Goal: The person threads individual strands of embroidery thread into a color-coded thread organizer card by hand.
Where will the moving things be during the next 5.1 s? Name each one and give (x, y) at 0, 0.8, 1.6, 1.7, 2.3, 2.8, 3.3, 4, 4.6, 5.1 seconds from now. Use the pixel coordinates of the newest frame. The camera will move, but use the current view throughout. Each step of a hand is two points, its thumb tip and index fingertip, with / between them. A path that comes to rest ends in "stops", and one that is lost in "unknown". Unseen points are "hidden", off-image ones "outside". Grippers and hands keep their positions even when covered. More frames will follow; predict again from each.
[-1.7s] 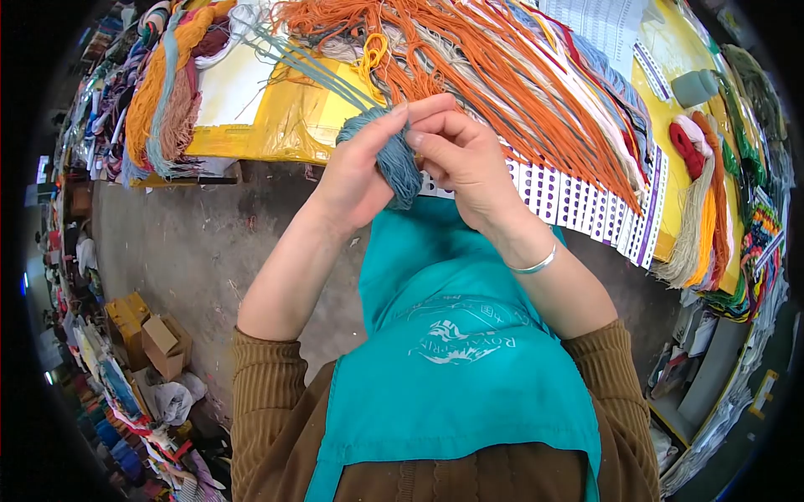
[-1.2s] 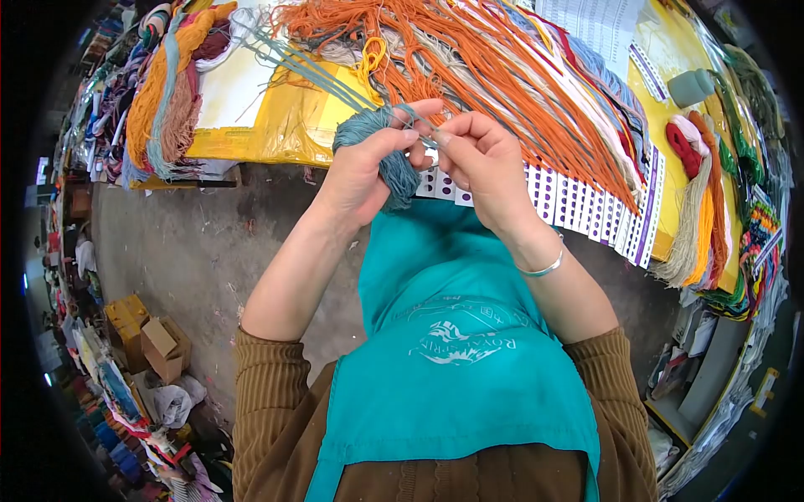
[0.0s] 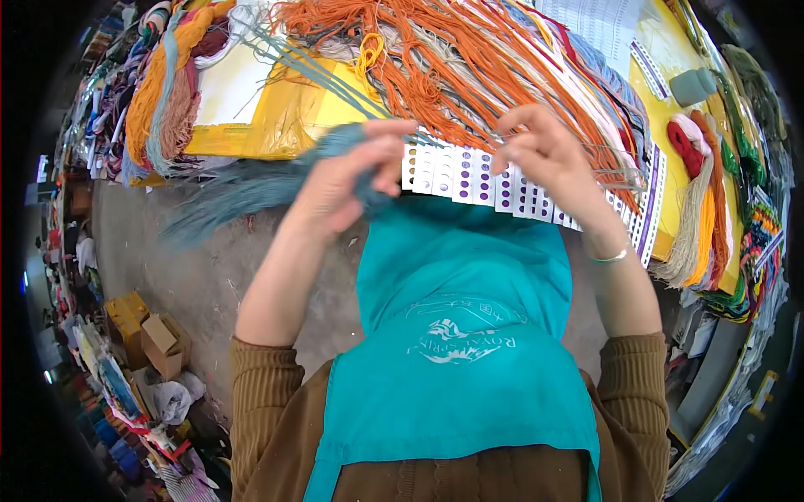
blue-gray thread bundle: (329, 153) (407, 147) (420, 137) (419, 131) (267, 113) (363, 125) (388, 154) (372, 133) (371, 129) (301, 172)
blue-gray thread strand: (553, 163) (579, 188) (579, 183) (579, 182) (365, 102) hidden hidden hidden hidden hidden
blue-gray thread strand: hidden hidden hidden hidden hidden hidden (426, 127) (427, 124) (431, 124) (515, 138)
left hand: (388, 138)/(408, 131) (454, 159)/(459, 159) (467, 154)/(459, 175) (465, 149)/(455, 169) (240, 22)/(237, 30) (354, 65)/(408, 65) (400, 116)/(437, 114) (423, 135)/(434, 112) (418, 142)/(443, 117) (229, 107)/(236, 110)
right hand: (514, 148)/(502, 128) (482, 155)/(482, 154) (467, 149)/(479, 148) (469, 141)/(477, 144) (480, 163)/(479, 142) (453, 138)/(453, 126) (446, 133)/(441, 133) (440, 143)/(441, 144) (450, 143)/(444, 147) (646, 85)/(647, 104)

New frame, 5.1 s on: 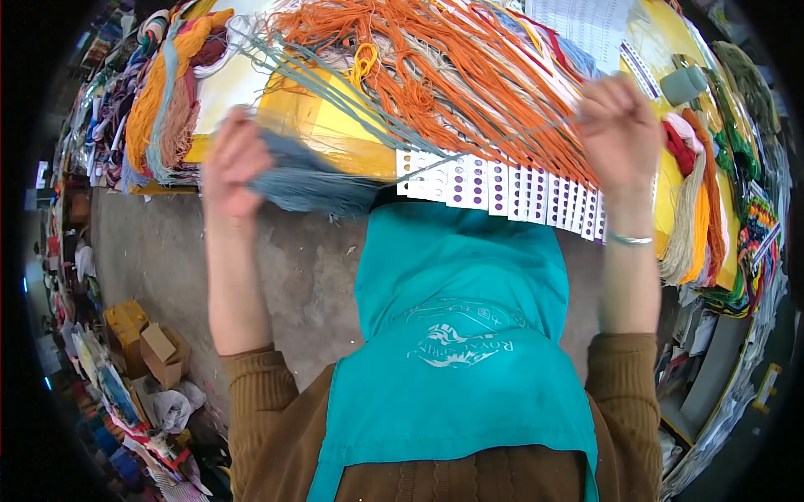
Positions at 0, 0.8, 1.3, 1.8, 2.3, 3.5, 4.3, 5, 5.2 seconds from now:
blue-gray thread bundle: (299, 178) (359, 164) (405, 154) (424, 153) (416, 144) (263, 124) (400, 162) (388, 133) (344, 178)
blue-gray thread strand: (502, 141) (594, 191) (590, 193) (590, 193) (590, 193) (373, 109) hidden hidden hidden
blue-gray thread strand: hidden hidden hidden hidden hidden hidden (441, 125) (452, 151) (538, 126)
left hand: (229, 115)/(236, 118) (425, 162)/(434, 162) (451, 153)/(456, 155) (477, 163)/(476, 162) (462, 155)/(461, 161) (249, 22)/(255, 25) (407, 115)/(447, 115) (435, 154)/(452, 156) (284, 114)/(299, 126)
right hand: (631, 84)/(632, 102) (509, 173)/(499, 151) (492, 160)/(491, 158) (492, 161)/(492, 159) (483, 164)/(487, 159) (487, 162)/(485, 147) (463, 136)/(458, 136) (475, 154)/(470, 156) (637, 102)/(624, 99)

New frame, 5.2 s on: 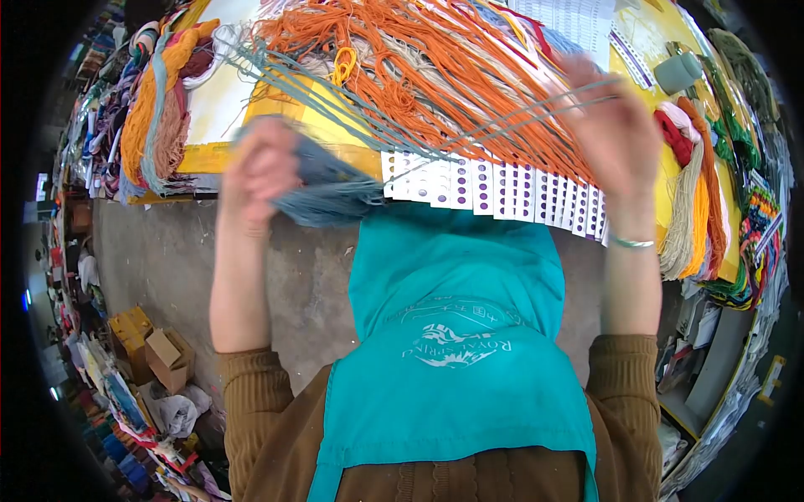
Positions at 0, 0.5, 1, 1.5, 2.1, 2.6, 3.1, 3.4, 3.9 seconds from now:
blue-gray thread bundle: (319, 186) (219, 191) (414, 156) (335, 202) (88, 235) (87, 299) (144, 308) (171, 296) (253, 259)
blue-gray thread strand: (509, 123) (533, 164) (594, 201) (421, 149) (153, 225) (117, 233) (87, 242) (136, 209) (193, 170)
left hand: (258, 127)/(272, 138) (155, 142)/(176, 106) (478, 168)/(475, 173) (277, 128)/(297, 112) unknown
right hand: (621, 91)/(605, 87) (751, 143)/(748, 131) (487, 180)/(480, 160) (490, 179)/(482, 176) (237, 58)/(245, 78) (208, 92)/(207, 94) (104, 221)/(105, 203) (148, 207)/(149, 180) unknown

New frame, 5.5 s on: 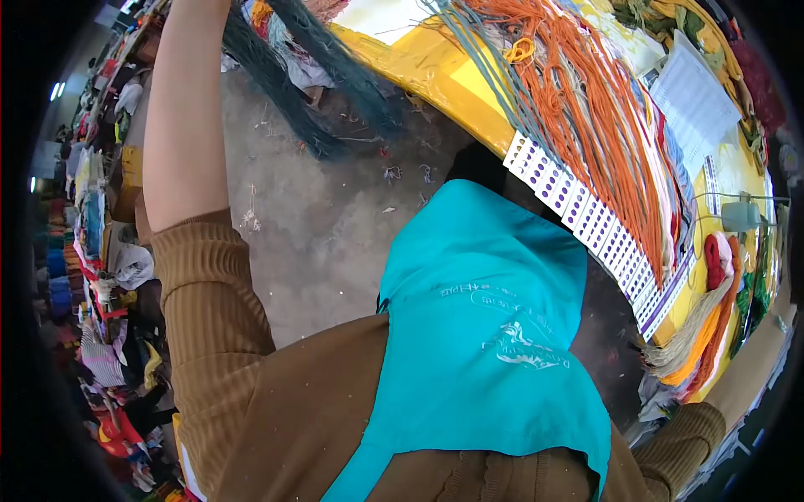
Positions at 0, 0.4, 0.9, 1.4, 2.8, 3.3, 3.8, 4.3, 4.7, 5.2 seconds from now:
blue-gray thread bundle: (295, 56) (300, 47) (502, 86) (600, 118) (550, 148) (547, 152) (550, 143) (565, 150) (524, 144) (501, 57)
blue-gray thread strand: (722, 196) (726, 194) (729, 211) (653, 159) (665, 251) (660, 252) (661, 254) (662, 256) (575, 162) (542, 121)

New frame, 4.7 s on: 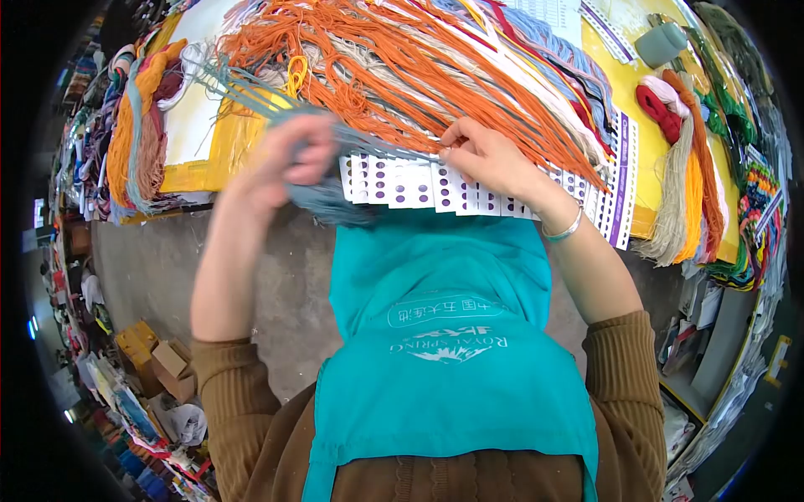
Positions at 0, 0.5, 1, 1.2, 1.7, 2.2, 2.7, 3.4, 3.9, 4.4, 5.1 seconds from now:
blue-gray thread bundle: (320, 195) (253, 127) (343, 186) (347, 186) (334, 164) (313, 166) (226, 205) (342, 166) (373, 166) (397, 162) (396, 154)
blue-gray thread strand: (396, 154) (345, 134) hidden hidden hidden hidden hidden hidden hidden hidden hidden
blue-gray thread strand: hidden hidden hidden (356, 145) (370, 152) (374, 134) (502, 133) (591, 166) (581, 174) stops
left hand: (323, 119)/(308, 135) (217, 62)/(264, 48) (326, 124)/(391, 113) (332, 134)/(399, 125) (356, 142)/(395, 128) (356, 151)/(392, 139) (143, 183)/(145, 191) (403, 166)/(419, 148) (430, 159)/(440, 162) (463, 171)/(461, 171) (452, 164)/(451, 170)
right hand: (446, 155)/(449, 145) (448, 159)/(448, 148) (352, 165)/(353, 164) (369, 162)/(369, 162) (386, 155)/(381, 155) (400, 148)/(401, 153) (701, 79)/(704, 95) (495, 170)/(487, 147) (473, 160)/(472, 157) (475, 160)/(477, 159) (468, 162)/(469, 161)

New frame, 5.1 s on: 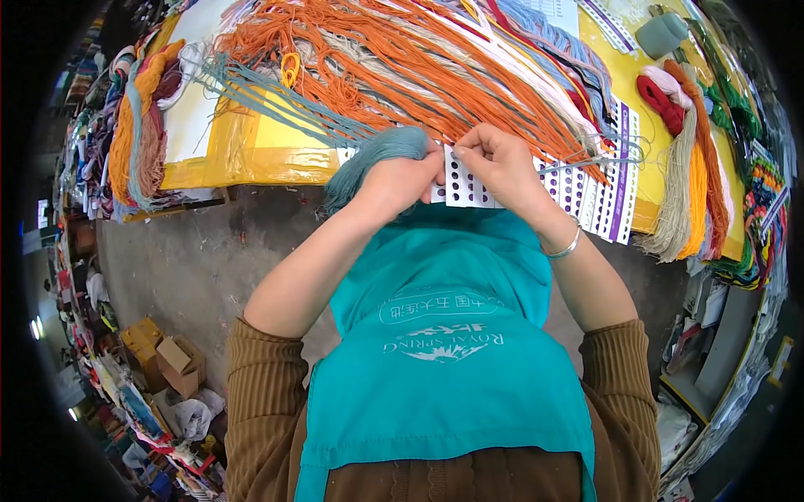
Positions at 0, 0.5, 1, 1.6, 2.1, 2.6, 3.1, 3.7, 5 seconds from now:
blue-gray thread bundle: (387, 147) (385, 152) (358, 169) (250, 117) (349, 155) (359, 158) (356, 161) (297, 197) (385, 161)
blue-gray thread strand: (578, 164) (577, 165) (422, 151) (352, 126) hidden hidden hidden hidden hidden
blue-gray thread strand: hidden hidden hidden hidden hidden hidden (384, 121) (383, 149) (598, 172)
left hand: (443, 155)/(443, 161) (446, 159)/(444, 180) (379, 135)/(370, 150) (238, 28)/(264, 22) (336, 90)/(402, 91) (347, 95)/(412, 95) (357, 100)/(406, 95) (260, 123)/(269, 141) (445, 152)/(454, 163)
right hand: (460, 154)/(462, 152) (444, 149)/(458, 146) (453, 151)/(460, 138) (458, 156)/(458, 140) (372, 131)/(368, 132) (383, 132)/(380, 129) (397, 130)/(397, 131) (471, 89)/(458, 93) (479, 158)/(477, 154)

